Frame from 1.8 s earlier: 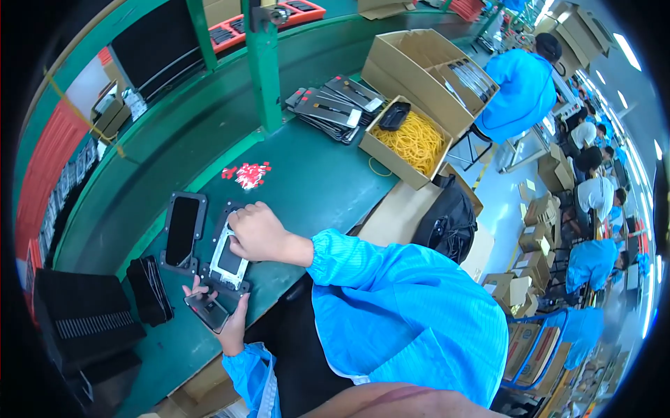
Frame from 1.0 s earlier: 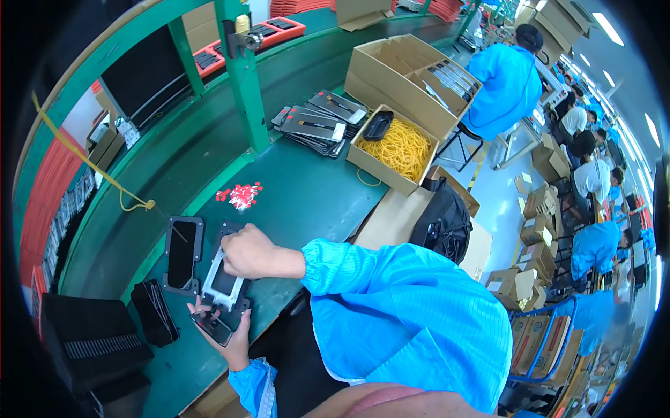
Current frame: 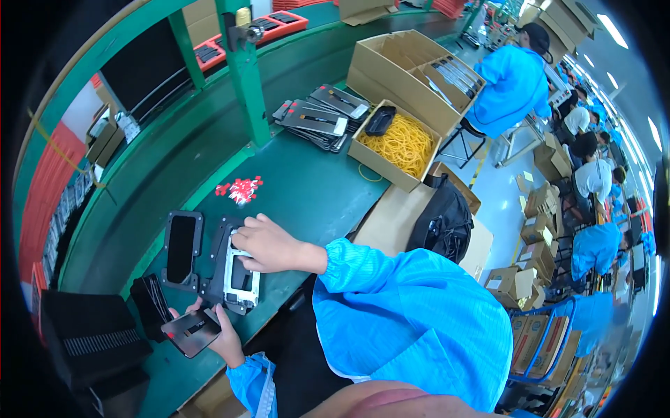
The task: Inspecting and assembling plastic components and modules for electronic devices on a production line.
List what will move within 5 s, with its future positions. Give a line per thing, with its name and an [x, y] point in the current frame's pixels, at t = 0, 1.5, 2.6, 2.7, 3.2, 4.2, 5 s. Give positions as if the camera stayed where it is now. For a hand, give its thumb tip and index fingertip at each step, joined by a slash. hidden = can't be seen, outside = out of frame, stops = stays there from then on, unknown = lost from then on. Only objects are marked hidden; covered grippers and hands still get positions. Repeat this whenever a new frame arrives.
white phone frame: [242, 272] [256, 261] [274, 277] [277, 277] [286, 277] [311, 233] [426, 74]
right hand: [244, 261]/[243, 248] [252, 252]/[253, 247] [270, 268]/[272, 260] [274, 269]/[275, 260] [284, 269]/[283, 260] [310, 226]/[310, 218] [432, 55]/[434, 50]

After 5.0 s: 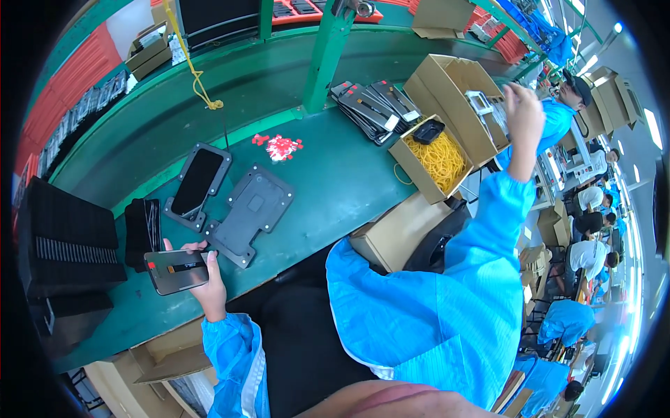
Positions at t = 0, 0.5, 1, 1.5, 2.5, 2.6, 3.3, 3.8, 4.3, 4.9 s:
phone screen module with red tab: [177, 271] [176, 271] [176, 271] [202, 275] [370, 100] [370, 103] stops
dark gray notched fixture: [250, 214] [250, 214] [250, 214] [250, 214] [250, 214] [250, 214] [258, 235] [189, 178] [255, 209] [260, 212]
left hand: [209, 254]/[167, 242] [208, 253]/[167, 243] [210, 253]/[167, 240] [207, 282]/[210, 243] [249, 274]/[247, 256] [247, 279]/[240, 259] [267, 279]/[235, 243] [199, 214]/[175, 185] [267, 243]/[237, 210] [215, 225]/[182, 203]
right hand: [497, 92]/[499, 88] [318, 211]/[315, 205] [302, 227]/[299, 222] [275, 248]/[269, 245] [403, 106]/[392, 104] [401, 117]/[391, 112] [305, 192]/[298, 187] [314, 184]/[303, 186] [322, 181]/[315, 172] [313, 186]/[308, 179]

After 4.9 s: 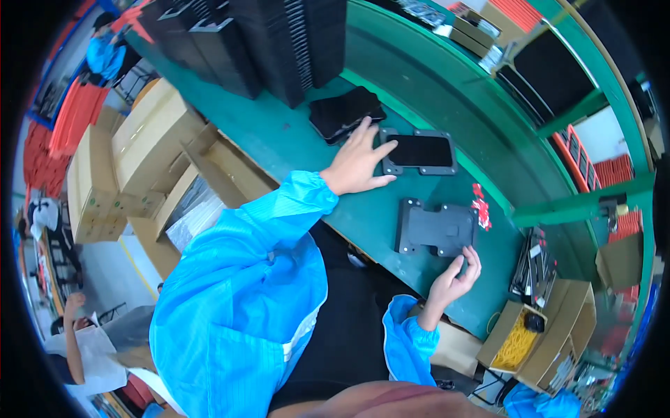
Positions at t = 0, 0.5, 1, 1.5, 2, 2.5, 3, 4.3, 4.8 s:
gray fixture holding black screen: [418, 152] [418, 171] [418, 171] [413, 172] [420, 175] [308, 40] outside hidden hidden
black stackable fixture plate: hidden outside outside outside outside outside [60, 135] outside hidden
left hand: [391, 183]/[398, 143] [381, 183]/[388, 137] [284, 4]/outside outside outside outside [51, 152]/[61, 147] outside [379, 235]/[428, 202]
right hand: [463, 260]/[467, 253] [451, 257]/[456, 250] [403, 198]/[408, 180] [424, 198]/[408, 142] [442, 202]/[422, 145] [367, 82]/outside outside [498, 247]/[498, 239] [418, 261]/[455, 246]

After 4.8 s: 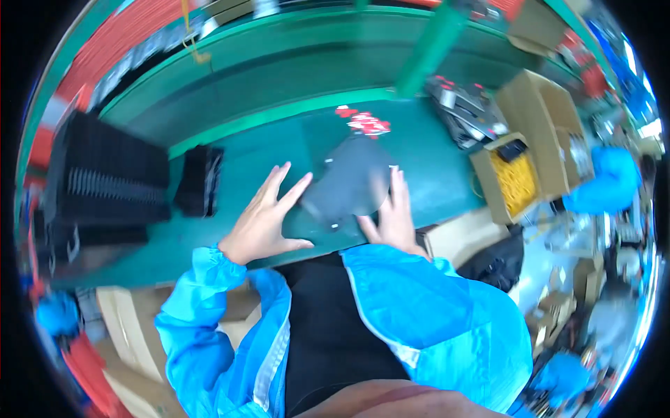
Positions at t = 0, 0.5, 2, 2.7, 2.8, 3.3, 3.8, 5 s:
dark gray notched fixture: [349, 181] [340, 191] [385, 176] [376, 172] [377, 172] [379, 173] [381, 173] [353, 180]
left hand: [305, 240]/[305, 180] [320, 236]/[310, 190] [323, 145]/[328, 151] [320, 151]/[307, 165] [321, 154]/[300, 168] [328, 153]/[302, 165] [331, 153]/[306, 163] [314, 158]/[318, 160]
right hand: [360, 214]/[371, 175] [350, 232]/[363, 185] [377, 213]/[389, 187] [372, 212]/[377, 186] [373, 213]/[378, 188] [376, 213]/[382, 189] [379, 210]/[386, 187] [380, 200]/[377, 188]

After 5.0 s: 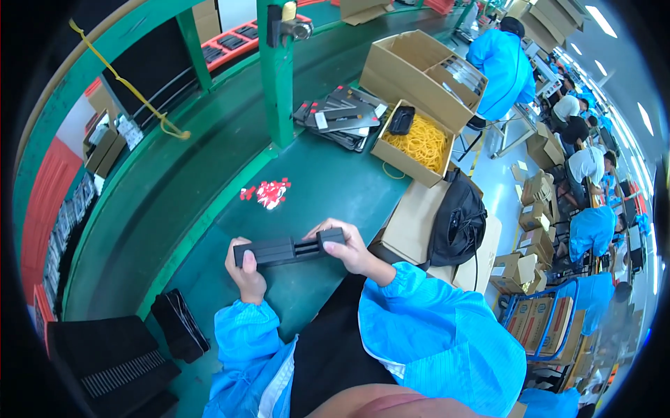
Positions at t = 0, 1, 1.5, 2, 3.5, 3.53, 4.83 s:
dark gray notched fixture: [288, 249] [275, 248] [282, 251] [279, 244] [280, 244] [281, 243] [264, 267]
left hand: [247, 251]/[252, 248] [222, 252]/[238, 252] [237, 256]/[248, 256] [229, 249]/[242, 251] [232, 248]/[243, 250] [231, 248]/[243, 250] [204, 257]/[230, 255]
right hand: [321, 247]/[313, 238] [305, 232]/[302, 236] [324, 228]/[311, 235] [317, 221]/[306, 228] [317, 220]/[306, 226] [317, 220]/[306, 226] [302, 267]/[297, 256]

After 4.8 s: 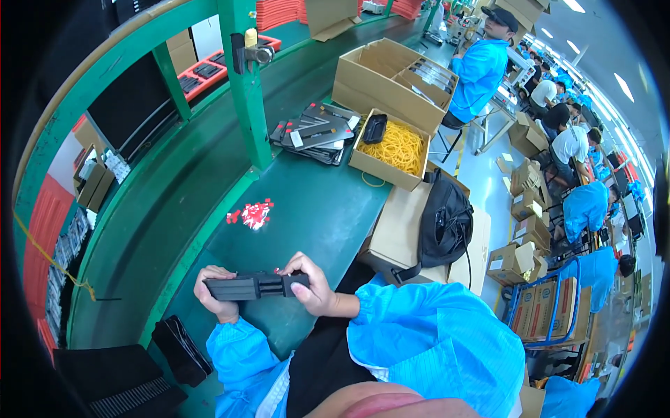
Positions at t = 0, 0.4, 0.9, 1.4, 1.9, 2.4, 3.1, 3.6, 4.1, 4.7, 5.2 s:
dark gray notched fixture: [256, 286] [255, 276] [254, 276] [256, 275] [258, 284] [260, 287] [258, 272] stops
right hand: [292, 283]/[287, 273] [293, 264]/[285, 260] [292, 265]/[285, 259] [294, 264]/[285, 258] [295, 282]/[289, 270] [297, 282]/[289, 268] [291, 257]/[286, 254] [293, 257]/[287, 255] [292, 257]/[287, 255] [295, 257]/[287, 256] [297, 260]/[288, 254]

